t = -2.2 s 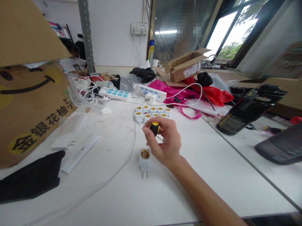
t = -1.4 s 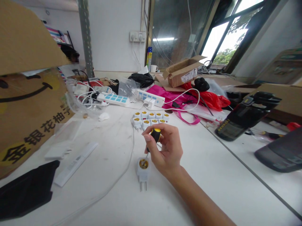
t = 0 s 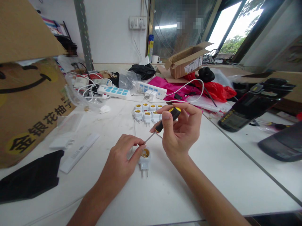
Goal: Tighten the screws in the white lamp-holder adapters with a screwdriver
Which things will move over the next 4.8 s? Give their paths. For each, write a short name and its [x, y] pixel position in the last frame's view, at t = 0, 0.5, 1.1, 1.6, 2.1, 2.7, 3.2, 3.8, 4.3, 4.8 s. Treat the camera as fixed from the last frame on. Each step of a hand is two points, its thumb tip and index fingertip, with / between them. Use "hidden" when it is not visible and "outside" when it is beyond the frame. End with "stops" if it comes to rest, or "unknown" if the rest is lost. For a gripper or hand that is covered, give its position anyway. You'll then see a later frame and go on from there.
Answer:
black and yellow screwdriver: [161, 125] [161, 126] [155, 131] [152, 132] [151, 133] [150, 133] [152, 132] [151, 132] [148, 132] [148, 125]
white lamp-holder adapter: [145, 160] [145, 160] [144, 159] [144, 160] [144, 160] [144, 159] [144, 159] [143, 157] [142, 157] [141, 144]
left hand: [141, 145]/[144, 147] [138, 146]/[144, 146] [143, 161]/[145, 147] [141, 162]/[145, 147] [141, 162]/[144, 150] [141, 162]/[145, 151] [141, 161]/[145, 149] [141, 159]/[145, 149] [141, 158]/[144, 149] [142, 145]/[142, 140]
right hand: [165, 111]/[175, 108] [165, 112]/[173, 109] [154, 122]/[161, 113] [149, 126]/[154, 119] [146, 128]/[151, 121] [143, 129]/[149, 121] [149, 125]/[155, 118] [144, 130]/[149, 122] [144, 130]/[149, 120] [156, 119]/[147, 111]

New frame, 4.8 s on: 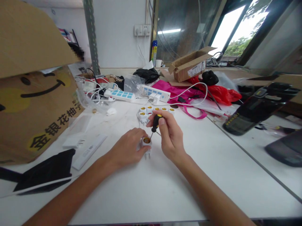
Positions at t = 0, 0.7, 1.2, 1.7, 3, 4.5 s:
black and yellow screwdriver: [155, 126] [149, 119] [152, 122] [153, 121] [151, 123] [168, 114]
right hand: [162, 121]/[153, 113] [148, 115]/[146, 107] [157, 122]/[153, 109] [156, 119]/[157, 110] [151, 121]/[152, 109] [163, 111]/[162, 108]

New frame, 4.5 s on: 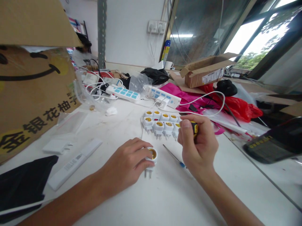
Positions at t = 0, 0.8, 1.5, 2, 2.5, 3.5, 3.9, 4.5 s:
black and yellow screwdriver: [190, 129] [166, 147] [164, 148] [165, 147] [196, 139] [175, 148] [182, 154] [177, 157]
white lamp-holder adapter: [151, 159] [149, 145] [150, 147] [151, 150] [156, 170] [152, 143] [167, 133] [159, 137]
left hand: [153, 161]/[153, 161] [144, 148]/[147, 149] [144, 149]/[147, 151] [148, 153]/[149, 152] [159, 175]/[157, 169] [152, 145]/[148, 145] [164, 129]/[163, 131] [157, 134]/[155, 138]
right hand: [182, 123]/[181, 119] [147, 155]/[144, 136] [147, 155]/[146, 143] [150, 150]/[150, 139] [223, 106]/[199, 128] [153, 132]/[155, 144] [167, 123]/[166, 134] [159, 128]/[155, 137]

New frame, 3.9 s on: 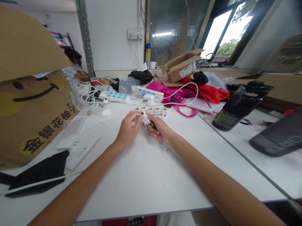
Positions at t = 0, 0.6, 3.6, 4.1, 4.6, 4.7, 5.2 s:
left hand: [143, 117]/[144, 119] [140, 122]/[140, 125] unknown
right hand: [144, 111]/[146, 120] [140, 117]/[139, 124] [149, 117]/[147, 119] [147, 117]/[147, 120] [146, 117]/[145, 121] [144, 115]/[145, 122] [138, 117]/[142, 123]

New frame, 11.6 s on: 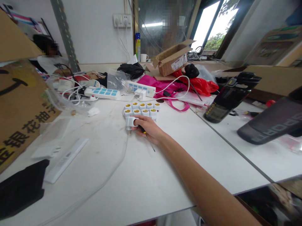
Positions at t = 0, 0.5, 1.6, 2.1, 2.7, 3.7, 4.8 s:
black and yellow screwdriver: [144, 134] [144, 134] [142, 133] [140, 132] [148, 131] [147, 131] [151, 133]
white lamp-holder adapter: [131, 123] [130, 125] [131, 124] [131, 123] [130, 121] [132, 117] [136, 122]
right hand: [133, 125]/[129, 120] [134, 127]/[131, 122] [126, 120]/[131, 124] [127, 118]/[130, 126] [134, 117]/[135, 122] [131, 116]/[135, 120] [135, 115]/[139, 123]

